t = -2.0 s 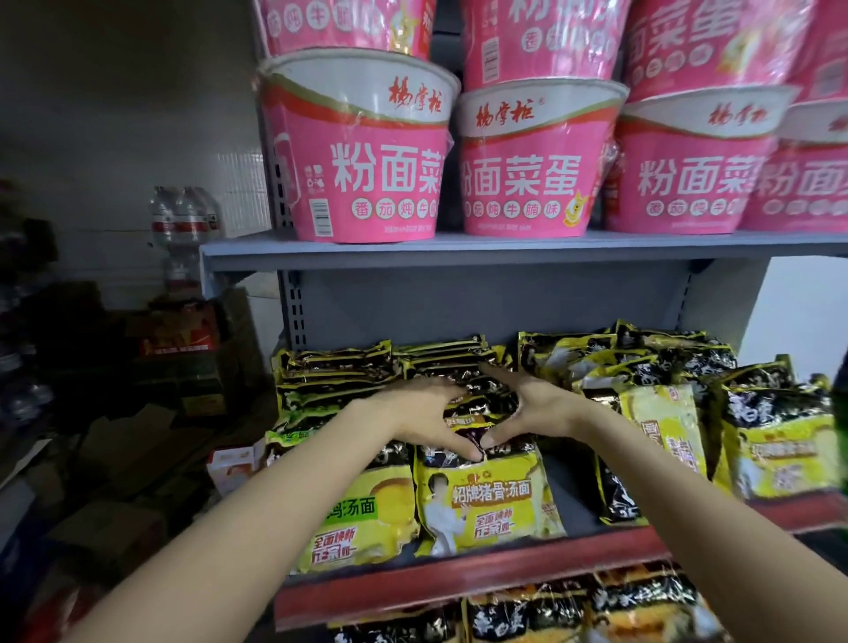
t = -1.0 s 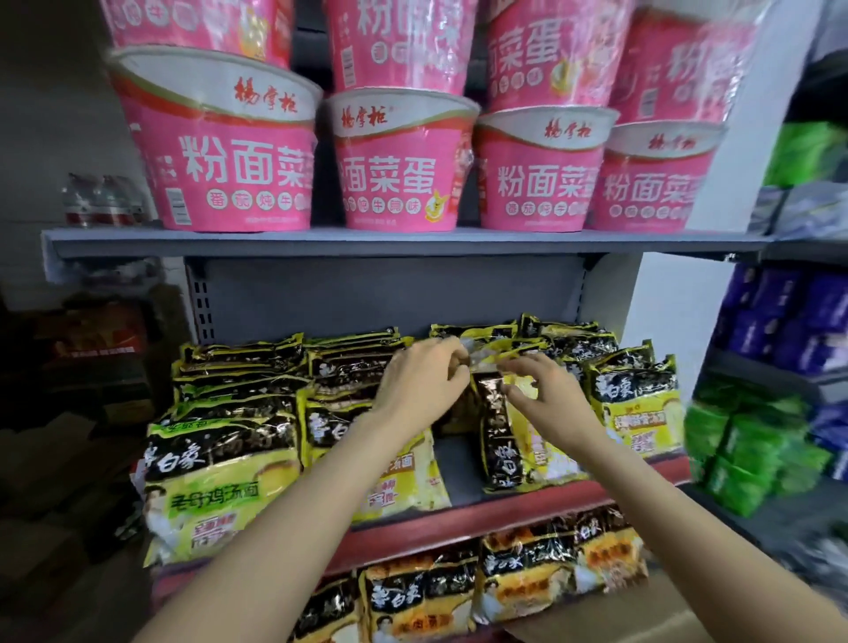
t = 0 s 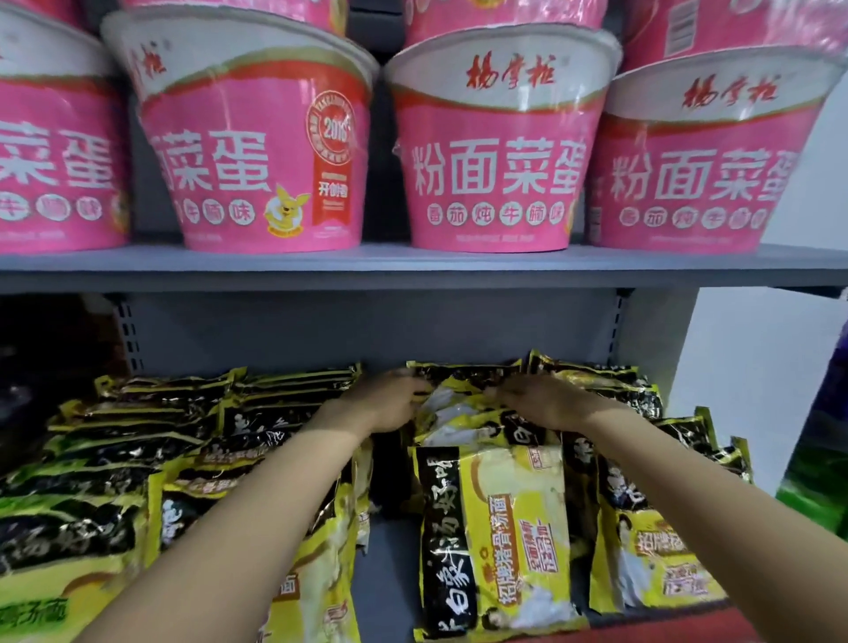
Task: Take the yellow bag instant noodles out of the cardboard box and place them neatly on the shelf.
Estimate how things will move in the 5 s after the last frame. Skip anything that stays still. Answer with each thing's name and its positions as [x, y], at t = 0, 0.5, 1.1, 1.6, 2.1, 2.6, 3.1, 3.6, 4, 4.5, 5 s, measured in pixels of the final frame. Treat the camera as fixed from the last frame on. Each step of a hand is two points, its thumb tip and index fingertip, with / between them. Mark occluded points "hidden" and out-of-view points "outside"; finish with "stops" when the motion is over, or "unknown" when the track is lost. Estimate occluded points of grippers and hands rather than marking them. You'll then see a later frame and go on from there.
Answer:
yellow and black noodle bag: [461, 398] [461, 398] [461, 398] [461, 398] [466, 400] [470, 391] [460, 386] [467, 383] [465, 382] [491, 376] hidden
yellow and black noodle bag: [470, 416] [470, 416] [470, 416] [470, 416] [470, 416] [470, 416] [470, 416] [470, 416] [470, 416] [480, 406] [470, 399]
left hand: [416, 398]/[434, 382] [404, 402]/[440, 396] [408, 392]/[420, 376] [391, 369]/[400, 378] [449, 397]/[459, 380] [439, 373]/[444, 379] [424, 400]/[432, 391] [434, 407]/[476, 350] [428, 392]/[453, 367] [482, 410]/[490, 390] [420, 401]/[472, 369]
right hand: [485, 386]/[487, 383] [489, 372]/[480, 354] [497, 385]/[475, 390] [500, 391]/[503, 408] [501, 405]/[474, 394] [509, 391]/[505, 399] [514, 389]/[517, 396] [511, 389]/[512, 395] [513, 382]/[512, 389] [509, 385]/[512, 388] [510, 405]/[522, 376]

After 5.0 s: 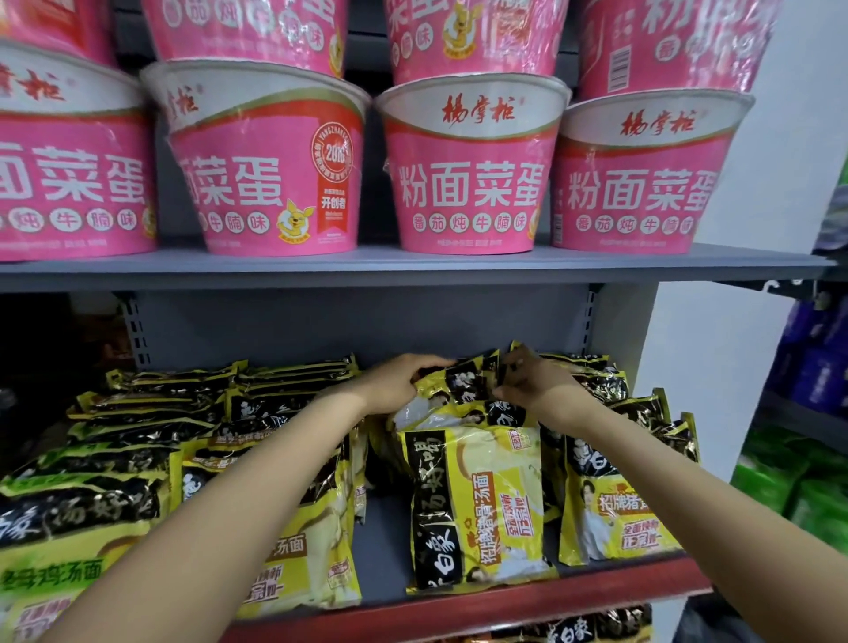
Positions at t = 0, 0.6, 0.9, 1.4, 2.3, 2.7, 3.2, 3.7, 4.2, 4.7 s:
yellow and black noodle bag: [477, 508] [478, 506] [479, 504] [479, 502] [487, 486] [487, 496] [445, 472] [442, 500] [436, 487] [444, 491]
yellow and black noodle bag: [470, 416] [470, 416] [470, 416] [417, 444] [392, 476] [398, 491] [382, 529] hidden hidden hidden
left hand: [409, 387]/[455, 358] [419, 401]/[429, 342] [410, 414]/[418, 366] [441, 408]/[449, 400] [380, 473]/[416, 379] [405, 451]/[423, 403] [422, 465]/[418, 407] [399, 513]/[412, 421] [394, 487]/[406, 400] [421, 477]/[413, 394]
right hand: [488, 389]/[499, 364] [489, 465]/[480, 387] [487, 466]/[478, 387] [488, 471]/[495, 375] [498, 437]/[531, 451] [506, 435]/[519, 440] [517, 452]/[512, 436] [464, 528]/[476, 446] [460, 550]/[471, 455] [452, 471]/[459, 384]

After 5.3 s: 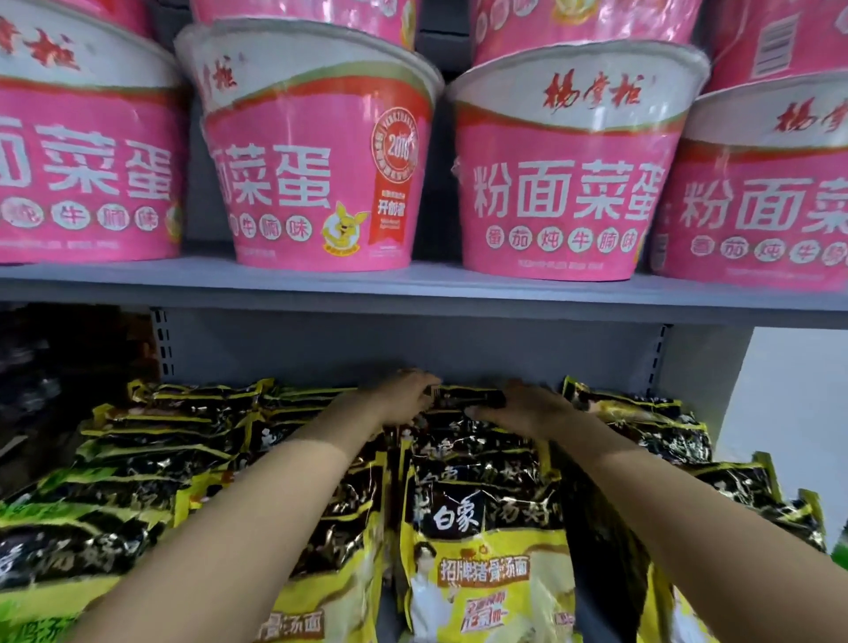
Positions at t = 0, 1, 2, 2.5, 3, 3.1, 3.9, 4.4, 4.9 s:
yellow and black noodle bag: [488, 567] [488, 567] [486, 553] [481, 549] [485, 554] [485, 554] [485, 554] [485, 553] [516, 559]
left hand: [431, 395]/[442, 375] [434, 399]/[436, 387] [456, 563]/[458, 436] [454, 556]/[452, 436] [433, 411]/[422, 377] [438, 422]/[424, 381] [472, 446]/[458, 409] [486, 510]/[488, 438] [785, 569]/[740, 487]
right hand: [463, 409]/[482, 372] [466, 418]/[476, 388] [490, 542]/[497, 442] [491, 553]/[494, 430] [488, 405]/[501, 377] [478, 406]/[494, 374] [477, 423]/[481, 388] [507, 521]/[495, 433] outside/[809, 515]

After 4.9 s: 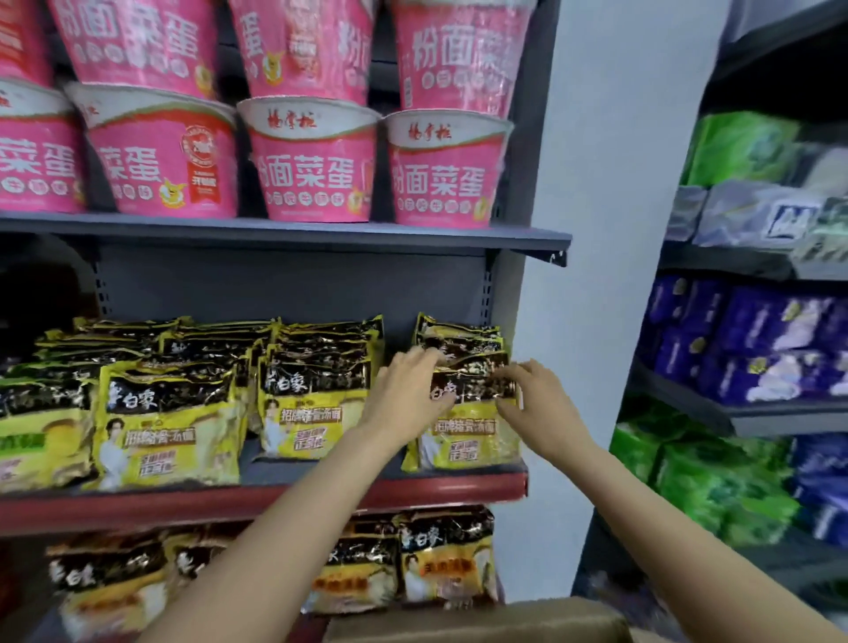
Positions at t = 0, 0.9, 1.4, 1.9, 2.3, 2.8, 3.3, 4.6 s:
yellow and black noodle bag: hidden [450, 330] [448, 332] [434, 335] [439, 335] [421, 333] stops
left hand: [455, 386]/[447, 349] [413, 313]/[423, 305] [418, 321]/[425, 320] [406, 314]/[415, 308] [421, 332]/[421, 327] [407, 314]/[408, 313] [400, 310]/[406, 310] [401, 324]/[399, 324]
right hand: [496, 395]/[492, 366] [459, 331]/[465, 314] [460, 342]/[459, 321] [448, 342]/[444, 327] [461, 348]/[458, 324] [468, 347]/[452, 333] [467, 347]/[456, 331] [458, 339]/[449, 322]

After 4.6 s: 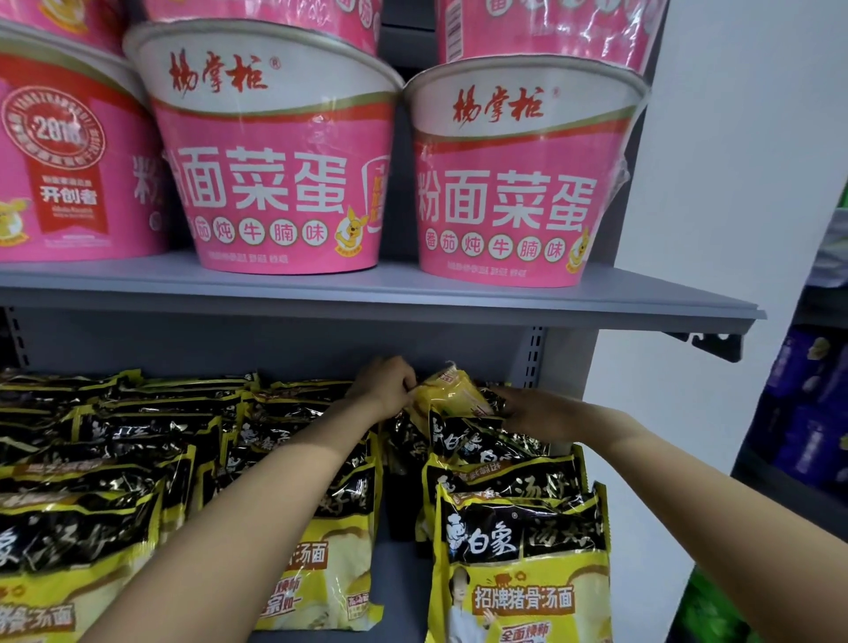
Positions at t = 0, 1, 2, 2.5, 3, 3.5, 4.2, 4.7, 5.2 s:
yellow and black noodle bag: [506, 477] [506, 477] [506, 477] [506, 477] [506, 477] [506, 477] [506, 477] [490, 474] [425, 511]
yellow and black noodle bag: [448, 398] [445, 400] [454, 406] [463, 408] [454, 405] [470, 402] [456, 421] [474, 430] [474, 430]
left hand: [417, 391]/[414, 389] [424, 385]/[422, 384] [427, 391]/[430, 392] [456, 398]/[453, 392] [444, 374]/[449, 363] [449, 392]/[453, 381] [421, 408]/[434, 388] [463, 450]/[461, 431] [424, 438]/[407, 441]
right hand: [497, 420]/[483, 389] [506, 419]/[482, 418] [499, 420]/[478, 390] [498, 423]/[483, 391] [495, 426]/[473, 389] [511, 428]/[495, 410] [485, 415]/[484, 399] [510, 439]/[504, 453] [509, 466]/[516, 463]

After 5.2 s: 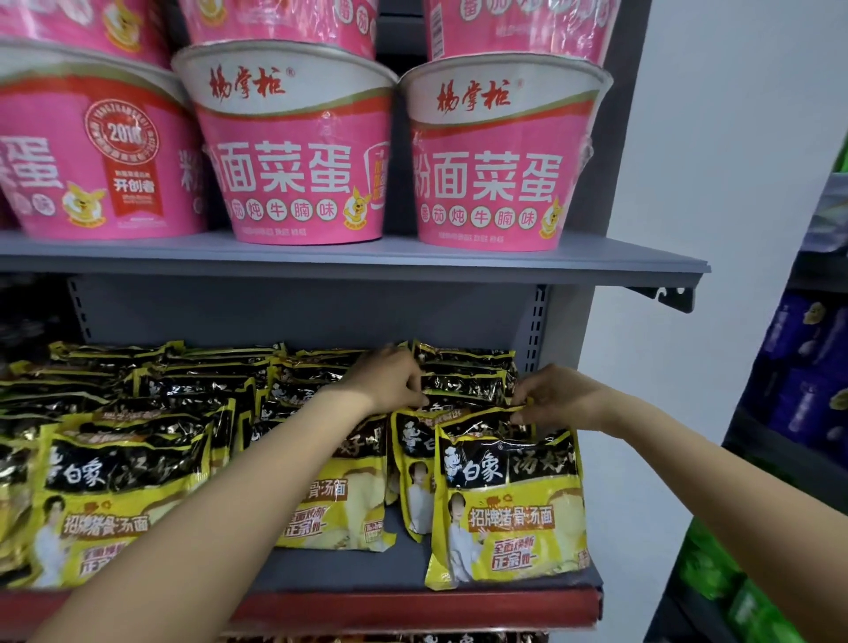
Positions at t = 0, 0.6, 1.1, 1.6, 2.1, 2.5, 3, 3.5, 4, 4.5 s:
yellow and black noodle bag: [507, 509] [509, 511] [468, 496] [469, 493] [479, 490] [479, 490] [479, 490] hidden hidden hidden
yellow and black noodle bag: [431, 457] [488, 423] [470, 411] [475, 414] [473, 464] stops
left hand: [430, 395]/[415, 398] [483, 528]/[466, 415] [437, 501]/[428, 399] [465, 400]/[433, 369] [435, 370]/[417, 380] [425, 356]/[420, 350] [452, 375]/[445, 360] [454, 380]/[447, 336] [451, 375]/[431, 340] [448, 374]/[428, 340]
right hand: [504, 417]/[510, 415] [524, 536]/[526, 396] [484, 508]/[507, 392] [480, 452]/[529, 369] [475, 360]/[477, 352] [485, 377]/[492, 349] [485, 383]/[484, 365] [475, 378]/[477, 348] [467, 380]/[477, 348] [458, 382]/[481, 339]

